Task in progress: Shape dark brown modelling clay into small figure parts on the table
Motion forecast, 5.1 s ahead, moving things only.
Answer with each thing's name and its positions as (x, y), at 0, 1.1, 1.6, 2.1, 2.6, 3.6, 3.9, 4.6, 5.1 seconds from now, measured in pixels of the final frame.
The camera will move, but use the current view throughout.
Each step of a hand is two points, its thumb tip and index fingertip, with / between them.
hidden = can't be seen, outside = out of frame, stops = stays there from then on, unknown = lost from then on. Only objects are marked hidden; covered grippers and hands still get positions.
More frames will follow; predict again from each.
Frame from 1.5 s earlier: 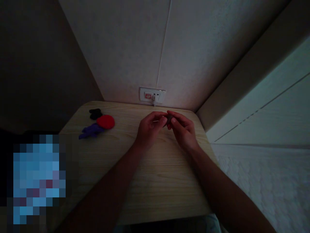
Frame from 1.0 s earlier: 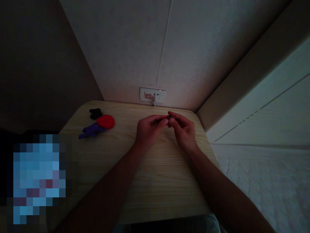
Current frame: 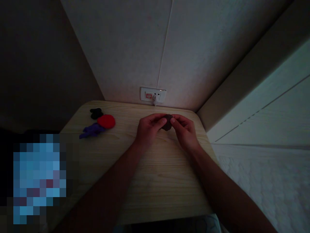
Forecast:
dark brown clay lump: (168, 122) (167, 123) (170, 121) (168, 119) (167, 121) (165, 119) (165, 115) stops
left hand: (169, 119)/(167, 116) (169, 120)/(165, 114) (169, 118)/(166, 115) (167, 117)/(164, 115) (166, 116)/(162, 114) (164, 114)/(159, 111) (167, 116)/(167, 118) (170, 120)/(168, 119) (167, 118)/(156, 110)
right hand: (170, 119)/(168, 119) (169, 119)/(168, 121) (172, 116)/(172, 117) (164, 124)/(168, 116) (162, 128)/(166, 115) (163, 127)/(164, 115) (167, 123)/(167, 116) (167, 121)/(169, 120) (168, 120)/(169, 116)

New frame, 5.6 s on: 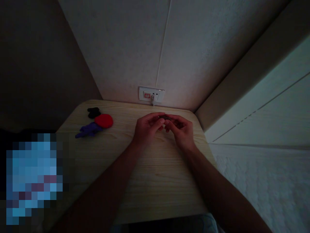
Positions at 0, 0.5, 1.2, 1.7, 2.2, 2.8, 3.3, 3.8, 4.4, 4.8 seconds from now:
dark brown clay lump: (164, 118) (167, 116) (164, 120) (161, 119) (164, 119) (165, 125) (163, 128) (163, 125) (163, 127) (164, 122)
left hand: (167, 120)/(166, 115) (161, 115)/(158, 111) (161, 115)/(162, 118) (164, 118)/(157, 113) (166, 121)/(163, 113) (165, 123)/(166, 119) (168, 121)/(165, 124) (164, 116)/(163, 120) (166, 116)/(163, 119) (168, 122)/(163, 118)
right hand: (163, 122)/(164, 116) (175, 114)/(171, 119) (169, 119)/(166, 117) (163, 122)/(165, 121) (165, 119)/(166, 119) (166, 123)/(166, 126) (165, 123)/(166, 124) (168, 119)/(168, 121) (168, 121)/(168, 120) (163, 125)/(167, 122)

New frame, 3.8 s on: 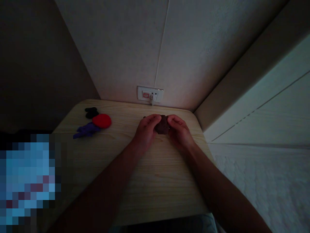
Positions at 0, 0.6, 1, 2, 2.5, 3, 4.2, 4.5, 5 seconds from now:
dark brown clay lump: (162, 125) (162, 127) (163, 122) (162, 117) (161, 116) (161, 118) (164, 121) (162, 124) (164, 128)
left hand: (163, 116)/(162, 120) (165, 116)/(162, 119) (167, 122)/(163, 118) (163, 120)/(163, 119) (167, 121)/(164, 119) (163, 117)/(163, 118) (166, 120)/(162, 118) stops
right hand: (167, 119)/(167, 121) (167, 121)/(167, 120) (162, 125)/(166, 122) (162, 123)/(162, 118) (165, 121)/(167, 116) (167, 121)/(166, 118) (165, 120)/(164, 117) (165, 120)/(161, 120) (163, 124)/(162, 121)

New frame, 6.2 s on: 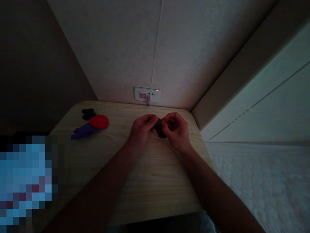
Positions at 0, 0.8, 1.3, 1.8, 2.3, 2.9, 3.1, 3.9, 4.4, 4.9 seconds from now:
dark brown clay lump: (160, 127) (161, 120) (160, 124) (161, 123) (162, 128) (159, 130) (158, 126) (161, 121) stops
left hand: (160, 117)/(158, 122) (157, 115)/(154, 114) (161, 120)/(155, 114) (162, 119)/(159, 116) (165, 121)/(162, 122) (160, 117)/(158, 122) (157, 114)/(156, 117) (165, 120)/(161, 115) (160, 115)/(156, 117) (159, 116)/(159, 117)
right hand: (160, 123)/(164, 121) (161, 121)/(164, 113) (162, 120)/(162, 120) (163, 118)/(166, 115) (163, 117)/(162, 123) (163, 119)/(162, 121) (162, 119)/(164, 112) (159, 125)/(160, 125) (161, 121)/(162, 123) (166, 115)/(166, 115)

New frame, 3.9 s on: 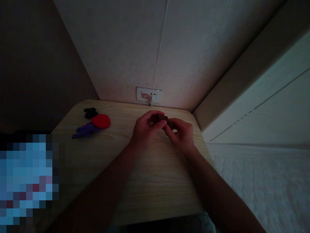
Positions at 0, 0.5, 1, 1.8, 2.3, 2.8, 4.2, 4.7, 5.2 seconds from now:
left hand: (168, 121)/(164, 115) (163, 115)/(159, 117) (162, 117)/(161, 117) (165, 121)/(161, 118) (163, 115)/(162, 119) (164, 120)/(162, 118) (166, 123)/(159, 117) (163, 123)/(162, 118) (163, 124)/(166, 117)
right hand: (162, 125)/(163, 125) (163, 121)/(165, 123) (169, 116)/(169, 115) (161, 126)/(161, 126) (165, 119)/(168, 117) (165, 121)/(163, 119) (166, 119)/(165, 118) (161, 123)/(163, 119) (167, 119)/(169, 117)

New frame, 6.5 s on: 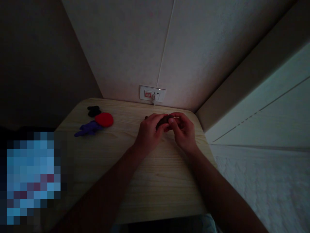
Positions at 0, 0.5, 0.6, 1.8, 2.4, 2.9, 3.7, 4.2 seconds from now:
dark brown clay lump: (164, 121) (168, 119) (170, 120) hidden (174, 123) hidden hidden hidden
left hand: (167, 123)/(170, 116) (171, 120)/(168, 113) (171, 120)/(170, 114) (171, 131)/(175, 130) (168, 117)/(172, 118) (157, 107)/(158, 130) (160, 114)/(159, 115) (160, 110)/(185, 123)
right hand: (169, 119)/(170, 117) (173, 116)/(171, 119) (175, 117)/(173, 115) (188, 106)/(179, 116) (180, 118)/(167, 119) (171, 135)/(169, 111) (169, 127)/(164, 118) (169, 124)/(163, 119)

